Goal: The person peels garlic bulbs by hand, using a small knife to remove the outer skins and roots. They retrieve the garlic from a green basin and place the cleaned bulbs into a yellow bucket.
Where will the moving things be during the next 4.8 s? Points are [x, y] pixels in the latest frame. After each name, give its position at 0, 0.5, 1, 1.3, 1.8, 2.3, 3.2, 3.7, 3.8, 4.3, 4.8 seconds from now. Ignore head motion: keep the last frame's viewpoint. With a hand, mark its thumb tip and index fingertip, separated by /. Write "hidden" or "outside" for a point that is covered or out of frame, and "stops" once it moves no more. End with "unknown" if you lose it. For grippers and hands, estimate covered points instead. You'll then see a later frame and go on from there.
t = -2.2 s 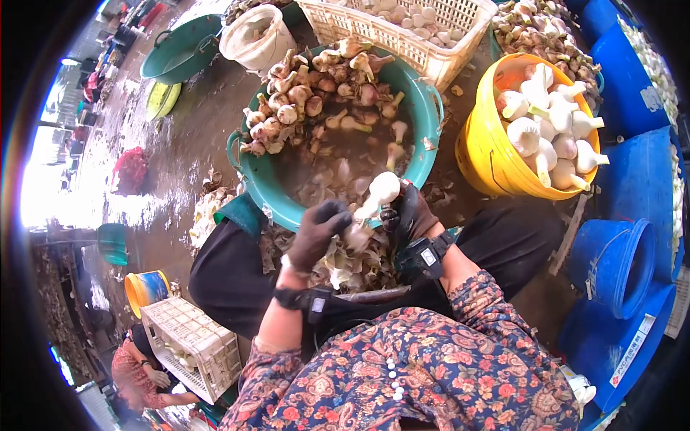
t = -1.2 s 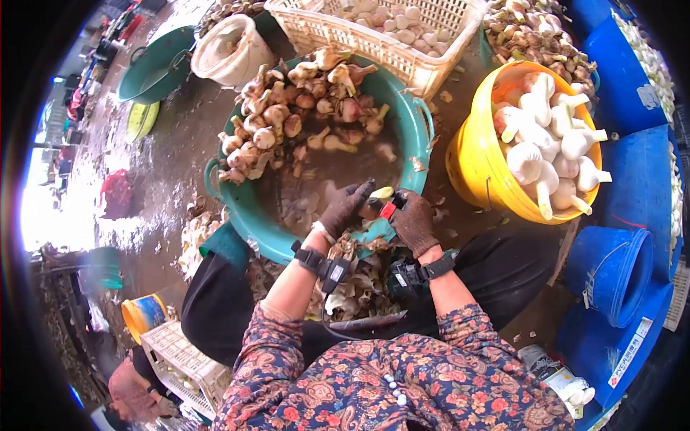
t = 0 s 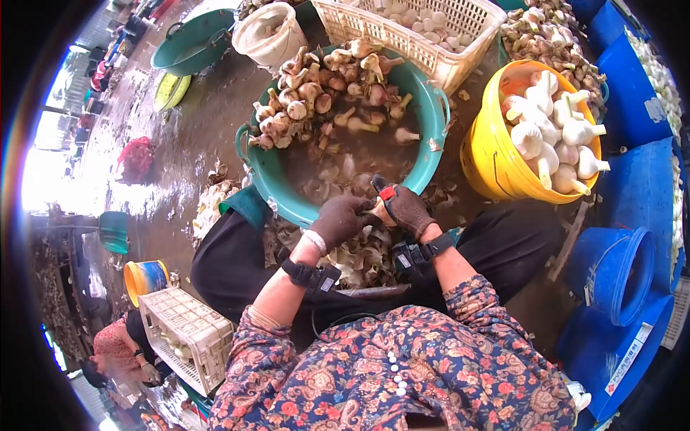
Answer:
small knife with red-banded handle: [386, 192] [385, 200] [385, 192] [406, 176] [388, 189] [394, 183] [397, 180] [412, 179] [406, 181] [447, 170] [508, 155]
garlic bulb with pale green stem: [379, 211] [371, 205] [367, 200] [384, 189] [382, 205] [379, 197] [382, 197] [390, 186] [381, 190] [385, 191] [543, 106]
left hand: [376, 220]/[370, 208] [360, 213]/[362, 202] [341, 198]/[348, 197] [353, 262]/[345, 254] [376, 212]/[372, 200] [362, 226]/[352, 225] [380, 216]/[369, 202] [366, 242]/[359, 233] [374, 213]/[363, 198] [335, 214]/[340, 210] [374, 174]/[361, 166]
right hand: [376, 203]/[385, 195] [368, 196]/[367, 186] [372, 192]/[373, 182] [394, 173]/[393, 174] [379, 181]/[389, 188] [383, 175]/[386, 176] [389, 177]/[385, 186] [403, 172]/[386, 176] [398, 172]/[385, 182] [390, 182]/[379, 181] [505, 143]/[456, 125]

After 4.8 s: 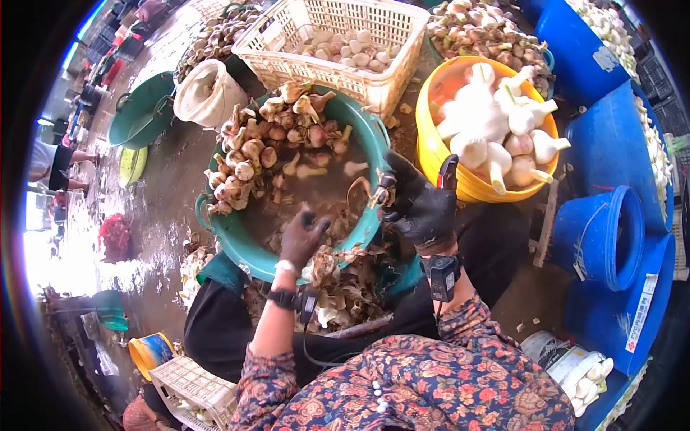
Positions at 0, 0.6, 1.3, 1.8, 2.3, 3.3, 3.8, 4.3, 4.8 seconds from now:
small knife with red-banded handle: [446, 176] [376, 202] [351, 227] [337, 252] [338, 261] [335, 276] [331, 279] [342, 257] [342, 249]
small pinkish-white garlic bulb: [353, 168] [353, 189] [316, 235] [327, 262] [316, 265] [310, 271] [314, 271] [310, 265] [327, 265]
left hand: [326, 222]/[314, 215] [360, 196]/[356, 182] [318, 247]/[312, 226] [323, 265]/[321, 259] [292, 257]/[299, 253] [313, 279]/[304, 260] [301, 268]/[307, 264] [275, 267]/[283, 253] [293, 272]/[285, 266]
right hand: [441, 163]/[384, 162] [367, 191]/[370, 206] [337, 215]/[325, 233] [327, 260]/[333, 249] [318, 268]/[314, 257] [317, 283]/[302, 256] [316, 286]/[304, 265] [319, 277]/[312, 265] [330, 266]/[328, 260]

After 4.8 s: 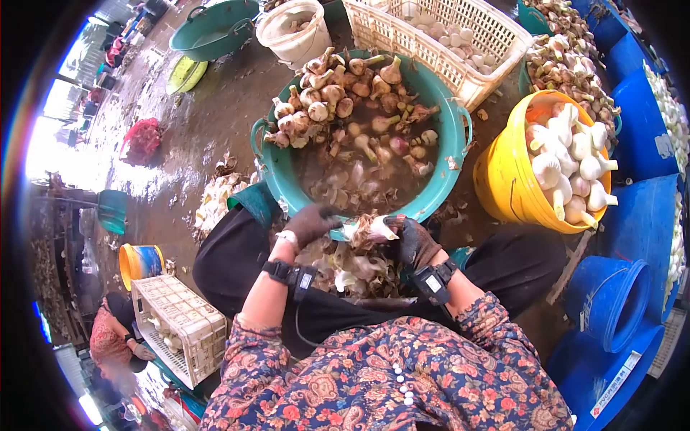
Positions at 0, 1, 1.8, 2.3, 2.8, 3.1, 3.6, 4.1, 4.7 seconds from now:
small knife with red-banded handle: [407, 218] [407, 206] [408, 210] [407, 212] [415, 213] [401, 212] [401, 215] [391, 222] [398, 218]
purple-striped garlic bulb: hidden [388, 206] [385, 220] [391, 219] [388, 229] [387, 226] [384, 231] stops
left hand: [341, 224]/[331, 217] [399, 225]/[396, 195] [367, 196]/[359, 213] [382, 221]/[375, 215] [325, 216]/[310, 214] [382, 228]/[375, 212] [356, 211]/[347, 209] [382, 239]/[378, 231] [350, 219]/[337, 211]
right hand: [383, 231]/[382, 225] [402, 195]/[410, 209] [396, 200]/[377, 205] [402, 198]/[382, 209] [404, 204]/[379, 210] [380, 214]/[375, 216] [388, 214]/[375, 221] [386, 219]/[396, 224] [386, 218]/[376, 234]

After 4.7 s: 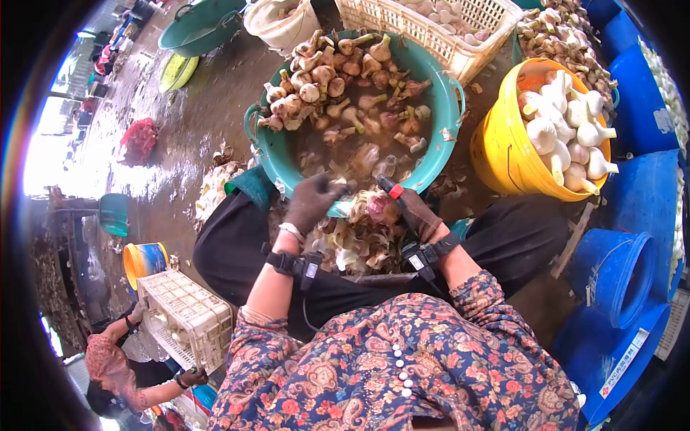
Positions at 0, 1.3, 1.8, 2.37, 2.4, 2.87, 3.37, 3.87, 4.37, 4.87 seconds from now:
small knife with red-banded handle: [394, 190] [405, 188] [386, 214] [396, 199] [400, 196] [407, 188] [403, 184] [409, 186] [398, 189] [421, 174]
purple-striped garlic bulb: [379, 207] [388, 201] [376, 210] [377, 195] [378, 193] [370, 194] [375, 191] [374, 188] [374, 197] [401, 190]
left hand: [345, 193]/[332, 187] [373, 198]/[374, 202] [351, 187]/[354, 188] [373, 210]/[378, 206] [379, 218]/[384, 207] [352, 221]/[359, 205] [356, 193]/[339, 178] [343, 190]/[345, 191] [382, 214]/[366, 177] [398, 254]/[399, 240]
right hand: [381, 190]/[372, 207] [389, 180]/[378, 186] [370, 211]/[367, 203] [385, 193]/[381, 168] [387, 192]/[383, 168] [386, 197]/[380, 191] [380, 194]/[373, 179] [396, 179]/[375, 175] [385, 183]/[371, 192] [410, 174]/[398, 176]

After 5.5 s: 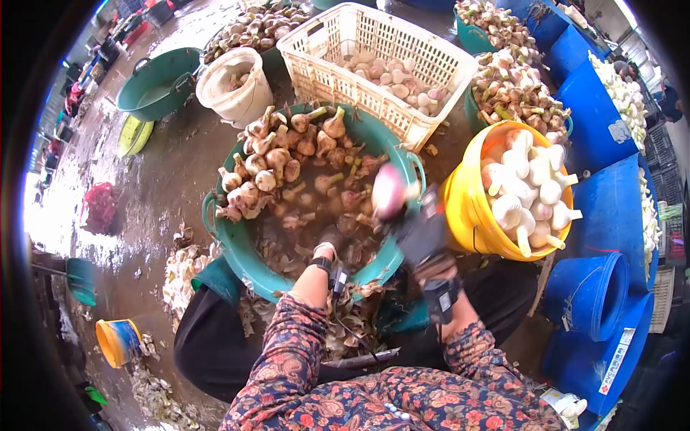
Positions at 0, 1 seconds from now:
small knife with red-banded handle: [433, 201] [379, 274]
left hand: [355, 234]/[343, 228] [310, 250]/[314, 237]
right hand: [423, 197]/[401, 197] [372, 262]/[363, 274]

